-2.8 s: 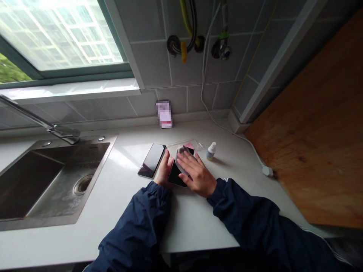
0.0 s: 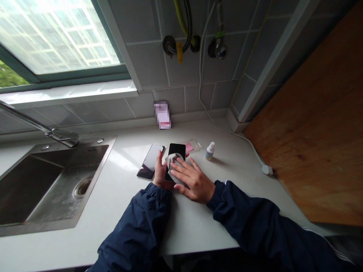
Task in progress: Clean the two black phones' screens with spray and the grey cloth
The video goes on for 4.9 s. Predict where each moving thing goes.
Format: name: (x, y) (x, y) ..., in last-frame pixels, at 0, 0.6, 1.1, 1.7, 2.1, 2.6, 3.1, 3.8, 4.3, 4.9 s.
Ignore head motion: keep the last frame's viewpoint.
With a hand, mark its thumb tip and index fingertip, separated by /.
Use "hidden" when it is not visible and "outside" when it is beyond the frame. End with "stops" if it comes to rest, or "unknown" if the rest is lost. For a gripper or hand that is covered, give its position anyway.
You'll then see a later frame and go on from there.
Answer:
black smartphone: (176, 157) (169, 159) (172, 159) (173, 158) stops
grey cloth: (175, 166) (177, 165) (181, 163) (183, 162) (183, 164) (183, 164) (188, 171) (187, 166) (188, 173) (187, 175)
left hand: (162, 150)/(183, 151) (156, 151)/(175, 147) (165, 150)/(180, 148) (165, 151)/(174, 149) (168, 151)/(174, 152) (170, 150)/(171, 151) (173, 153)/(162, 145) (165, 151)/(166, 157) (153, 151)/(153, 142) (158, 160)/(146, 147)
right hand: (175, 187)/(169, 172) (182, 176)/(172, 173) (183, 173)/(177, 169) (184, 171)/(179, 167) (184, 171)/(179, 167) (186, 169)/(180, 166) (187, 167)/(183, 166) (186, 169)/(184, 168) (186, 163)/(186, 165) (189, 163)/(187, 167)

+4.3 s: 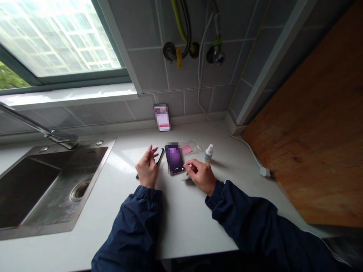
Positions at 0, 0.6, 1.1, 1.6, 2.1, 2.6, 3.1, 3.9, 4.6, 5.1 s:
large black smartphone: (154, 157) (153, 158) (151, 161) (152, 163) (150, 157) (172, 161) (170, 160) (166, 158) stops
grey cloth: (187, 175) (192, 186) stops
small spray bottle: (209, 153) (209, 153) (209, 153) (209, 153) (209, 153) (209, 153) (209, 153) (208, 152) (196, 162) (195, 161)
left hand: (153, 153)/(152, 144) (158, 162)/(145, 150) (159, 161)/(144, 150) (151, 156)/(130, 148) (148, 150)/(133, 145) (168, 154)/(158, 146) (158, 154)/(179, 151) (154, 153)/(172, 149) (152, 152)/(170, 148) (156, 152)/(173, 149)
right hand: (185, 166)/(185, 168) (188, 165)/(186, 169) (187, 166)/(185, 170) (186, 166)/(185, 170) (185, 168)/(183, 171) (179, 171)/(186, 181) (183, 169)/(186, 175) (200, 151)/(204, 147) (190, 165)/(191, 150) (192, 164)/(192, 154)

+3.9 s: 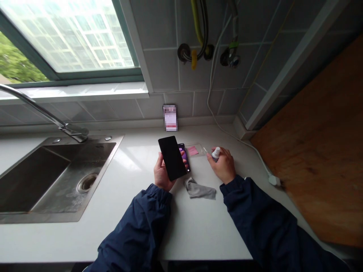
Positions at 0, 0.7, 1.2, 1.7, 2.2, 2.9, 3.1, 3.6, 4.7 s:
large black smartphone: (172, 158) (171, 157) (174, 158) (174, 158) (174, 158) (174, 158) (174, 158) (174, 159) (183, 163)
small spray bottle: (216, 155) (203, 164) (202, 163) (202, 166) stops
left hand: (161, 152)/(179, 149) (160, 151)/(177, 148) (163, 151)/(180, 149) (164, 152)/(180, 149) (164, 152)/(180, 149) (164, 152)/(181, 150) (164, 152)/(180, 149) (164, 152)/(181, 150) (174, 155)/(190, 155)
right hand: (207, 153)/(211, 149) (197, 167)/(198, 152) (198, 166)/(199, 156) (200, 161)/(200, 158) (202, 157)/(197, 158) (201, 158)/(198, 157) (201, 158)/(198, 157) (204, 155)/(198, 154) (197, 166)/(194, 158)

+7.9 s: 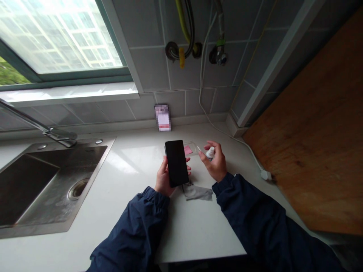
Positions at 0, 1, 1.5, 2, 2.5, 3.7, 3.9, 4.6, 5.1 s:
large black smartphone: (176, 163) (171, 161) (172, 163) (178, 166) (182, 170) (183, 171) (181, 169) (178, 166) (184, 173)
grey cloth: (196, 193) (188, 188) (194, 176) (189, 168) (184, 160) (179, 163) (178, 171) (172, 171) (181, 151)
small spray bottle: (210, 154) (200, 155) stops
left hand: (167, 155)/(185, 154) (158, 154)/(178, 151) (158, 155)/(179, 153) (165, 156)/(187, 155) (171, 157)/(187, 157) (173, 157)/(187, 158) unknown
right hand: (201, 152)/(208, 142) (188, 201)/(193, 191) (190, 175)/(193, 177) unknown

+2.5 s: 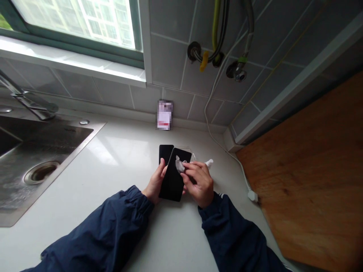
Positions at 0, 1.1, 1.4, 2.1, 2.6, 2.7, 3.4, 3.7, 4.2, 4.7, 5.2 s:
large black smartphone: (175, 175) (176, 176) (175, 175) (172, 170) (177, 180) (178, 181) (174, 177) (171, 172) (168, 168) (167, 167) (174, 177)
grey cloth: (181, 165) (175, 168) (173, 176) (166, 175) (180, 155) (184, 153) (172, 164) (166, 172) (157, 182) (154, 185) (168, 164)
right hand: (184, 173)/(182, 174) (179, 181)/(174, 177) (175, 187)/(169, 185) (168, 197)/(163, 182) (170, 190)/(176, 162) (173, 186)/(181, 160) (164, 201)/(167, 170) (160, 209)/(159, 178) (159, 232)/(153, 191) (157, 231)/(152, 195) (164, 202)/(166, 172)

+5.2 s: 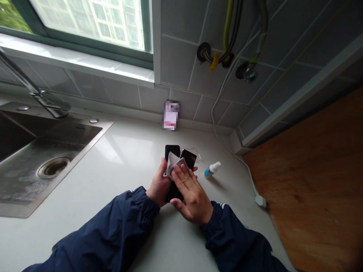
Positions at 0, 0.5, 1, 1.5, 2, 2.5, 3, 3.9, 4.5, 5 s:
large black smartphone: (180, 178) (185, 186) (180, 181) (175, 168) (172, 166) (180, 181) (182, 187) (177, 178) (181, 187) (177, 176)
grey cloth: (175, 165) (192, 153) (179, 160) (169, 174) (166, 175) (191, 155) (193, 151) (182, 158) (185, 161) (171, 173)
left hand: (165, 158)/(192, 164) (185, 171)/(197, 164) (168, 160)/(193, 164) (158, 154)/(183, 157) (153, 154)/(182, 157) (177, 162)/(190, 163) (178, 164)/(191, 160) (165, 155)/(187, 155) (177, 164)/(190, 162) (159, 156)/(189, 164)
right hand: (171, 203)/(173, 172) (185, 183)/(195, 160) (175, 196)/(178, 168) (163, 216)/(163, 182) (164, 217)/(162, 184) (179, 187)/(188, 160) (183, 187)/(192, 159) (179, 187)/(181, 165) (175, 195)/(179, 168) (167, 212)/(165, 180)

